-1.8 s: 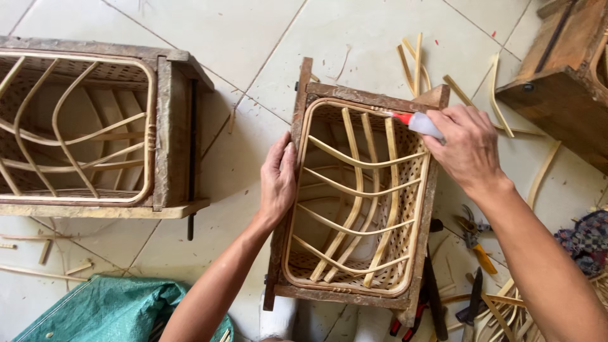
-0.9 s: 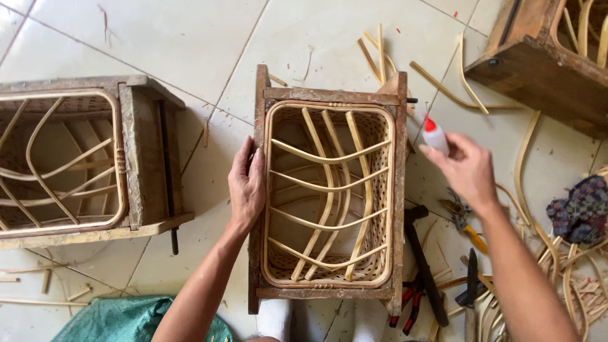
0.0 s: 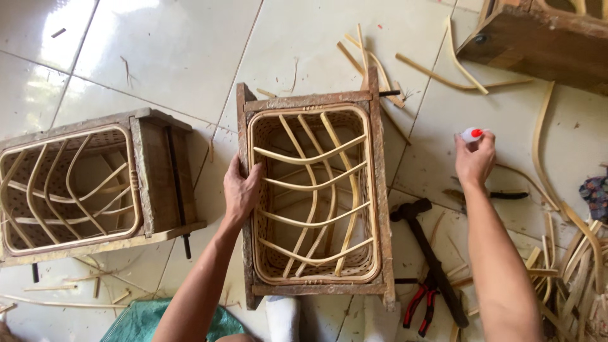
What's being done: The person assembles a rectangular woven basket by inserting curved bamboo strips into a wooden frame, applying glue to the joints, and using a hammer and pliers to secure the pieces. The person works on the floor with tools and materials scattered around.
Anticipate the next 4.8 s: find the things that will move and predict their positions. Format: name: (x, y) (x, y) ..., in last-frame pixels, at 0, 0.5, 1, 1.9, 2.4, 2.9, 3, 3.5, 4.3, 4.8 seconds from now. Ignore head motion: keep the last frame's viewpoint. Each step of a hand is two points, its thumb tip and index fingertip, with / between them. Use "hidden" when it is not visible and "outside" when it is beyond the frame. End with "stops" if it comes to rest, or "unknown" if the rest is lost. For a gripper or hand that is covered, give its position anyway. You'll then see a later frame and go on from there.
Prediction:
wooden frame with woven basket: (312, 195) (300, 202) (338, 187) (304, 210) (263, 206) (253, 212) (253, 212) (248, 202) (186, 185) (200, 182)
wooden frame with woven basket: (81, 188) (81, 188) (76, 207) (108, 64) (179, 78) stops
glue bottle with red cap: (472, 135) (429, 151) stops
left hand: (258, 166)/(247, 153) (252, 168)/(241, 155) (82, 240)/(64, 261) (131, 105)/(147, 94) (226, 232)/(211, 206) (187, 283)/(154, 272) (209, 291)/(185, 278) (232, 271)/(244, 258) (143, 245)/(149, 232) (139, 237)/(128, 228)
right hand: (456, 137)/(476, 134) (420, 209)/(438, 188) (405, 226)/(416, 214) (375, 250)/(387, 244) (346, 254)/(358, 237) (333, 261)/(332, 275) (326, 297)/(332, 314) outside (324, 186)/(317, 146) (336, 211)/(335, 182)

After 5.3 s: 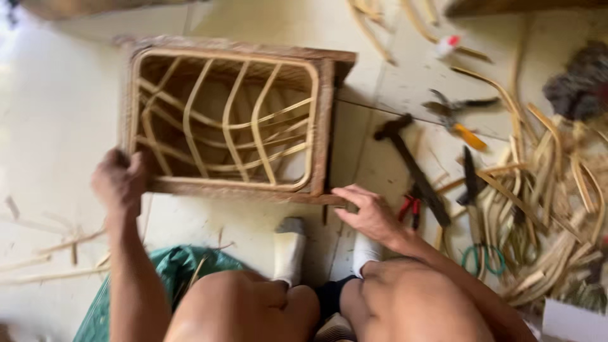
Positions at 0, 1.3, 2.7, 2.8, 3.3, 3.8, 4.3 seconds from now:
wooden frame with woven basket: (228, 122) (248, 121) (244, 129) (246, 127) (248, 125) (246, 128) (248, 123)
red and black pliers: (411, 204) (412, 192) (136, 83) (136, 84) (143, 79) (150, 71) (117, 81)
left hand: (140, 154)/(129, 164) (152, 156)/(146, 154) (140, 91)/(141, 84) (140, 90)/(141, 84) (139, 90)/(141, 86) (135, 102)/(142, 93) (134, 112)/(135, 97)
right hand: (338, 211)/(336, 189) (424, 190)/(435, 174) (163, 93)/(179, 94) (162, 92)/(180, 96) (173, 85)/(194, 90) (164, 82)/(203, 95) (131, 86)/(171, 103)

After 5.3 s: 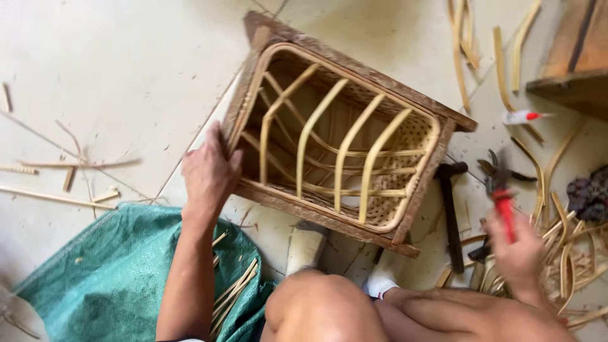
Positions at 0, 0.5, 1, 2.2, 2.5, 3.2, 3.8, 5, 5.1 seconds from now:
wooden frame with woven basket: (337, 138) (339, 141) (328, 149) (183, 18) stops
red and black pliers: (503, 201) (436, 236) (431, 231) stops
bunch of bamboo strips: (464, 43) (464, 43) (464, 43) (464, 43) (464, 43) (431, 45) (502, 30) (575, 25) (550, 84)
left hand: (240, 154)/(215, 127) (238, 146)/(220, 141) (232, 148)/(218, 146) (342, 174)/(343, 151) (310, 178)/(304, 151) (296, 190)/(289, 160) (295, 184)/(291, 157) (316, 184)/(303, 146) (354, 167)/(351, 129)
right hand: (494, 220)/(496, 223) (425, 253)/(438, 248) (394, 261)/(394, 226) (386, 206)/(395, 182) (455, 113)/(474, 110) (403, 72)/(421, 63) (457, 45)/(462, 47) (486, 74)/(512, 50) (498, 144)/(511, 121)

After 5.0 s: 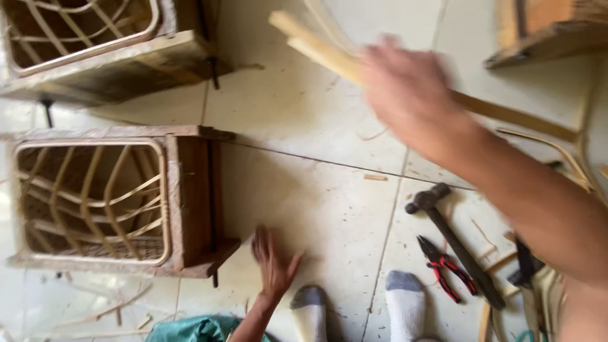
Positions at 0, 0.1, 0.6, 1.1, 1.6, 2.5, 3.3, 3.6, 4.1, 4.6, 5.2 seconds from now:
wooden frame with woven basket: (556, 27) (556, 27) (556, 27) (556, 27) (556, 27) (556, 27) (556, 27) outside outside (445, 121) (377, 143)
red and black pliers: (443, 266) (443, 266) (443, 266) (443, 266) (440, 267) (481, 254) stops
dark ball-peen hammer: (453, 239) (453, 239) (453, 239) (452, 242) (560, 297) (560, 297) (560, 297) (560, 297) (560, 297) (560, 297) (498, 237)
pruning shears with yellow handle: (515, 189) (515, 189) (515, 189) (515, 189) (515, 189) (505, 200) (553, 197) stops
bunch of bamboo strips: (347, 65) (439, 87) outside hidden hidden hidden hidden hidden hidden hidden hidden
curved bamboo strip with dark tip: (556, 150) (556, 150) (556, 150) (556, 150) (556, 150) (556, 150) outside outside (604, 127) stops
left hand: (304, 251)/(272, 224) (331, 222)/(306, 188) (370, 224)/(379, 210) (305, 304)/(303, 291) (349, 296)/(350, 276) (338, 301)/(340, 277) (345, 301)/(343, 273) (345, 297)/(341, 268) (338, 302)/(339, 275) (327, 247)/(322, 223) (343, 235)/(328, 211)
right hand: (376, 92)/(374, 61) (471, 143)/(473, 106) (602, 294)/(605, 286) (433, 240)/(445, 222) (429, 273)/(439, 251) (482, 206)/(505, 186) (599, 109)/outside outside (490, 53)/(516, 43) (373, 202)/(384, 178) (485, 235)/(498, 220)

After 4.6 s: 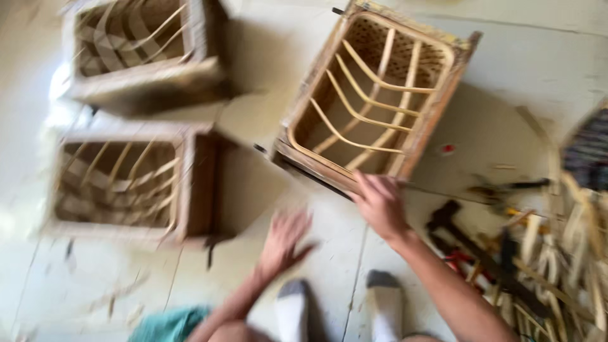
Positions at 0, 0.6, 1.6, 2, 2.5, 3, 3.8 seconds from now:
wooden frame with woven basket: (375, 100) (345, 136) (345, 147) (341, 142) (344, 147) (344, 147) (354, 145)
dark ball-peen hammer: (480, 255) (462, 225) (436, 212) (426, 178) (412, 103) (365, 54) (292, 99)
left hand: (314, 246)/(309, 219) (324, 224)/(311, 201) (315, 226)/(335, 206) (323, 231)/(322, 206) (291, 191)/(284, 177) (291, 186)/(283, 176) (296, 189)/(289, 178)
right hand: (349, 194)/(355, 170) (457, 234)/(465, 218) (439, 225)/(437, 210) (433, 190)/(429, 173) (419, 115)/(415, 110) (375, 62)/(373, 63) (304, 106)/(300, 94)

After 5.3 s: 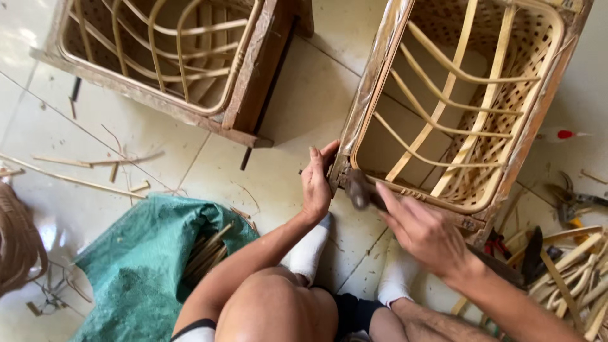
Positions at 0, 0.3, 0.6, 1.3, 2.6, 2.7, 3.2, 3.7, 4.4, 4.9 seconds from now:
wooden frame with woven basket: (461, 103) (456, 109) (452, 111) (452, 111) (431, 95) (422, 97) (427, 99) (437, 96) (415, 95) (423, 96)
dark ball-peen hammer: (371, 195) (421, 228) (392, 212) (460, 228) (575, 108) (559, 82) outside (582, 152) (441, 277) (446, 293)
dark-bladed knife: (532, 256) (532, 256) (532, 256) (532, 256) (532, 256) (532, 256) (532, 256) (532, 256) (532, 256) (546, 256)
left hand: (312, 150)/(337, 142) (315, 151)/(338, 143) (315, 150)/(335, 142) (374, 196)/(381, 166) (344, 132)/(338, 108) (339, 129)/(333, 104) (344, 127)/(334, 101) (338, 115)/(335, 96) (352, 200)/(353, 182) (358, 195)/(357, 183)
right hand: (385, 216)/(381, 184) (429, 242)/(428, 214) (406, 231)/(401, 206) (470, 252)/(479, 227) (564, 133)/(569, 116) (552, 100)/(561, 80) outside (554, 186)/(549, 177) (449, 276)/(460, 269) (530, 265)/(538, 261)

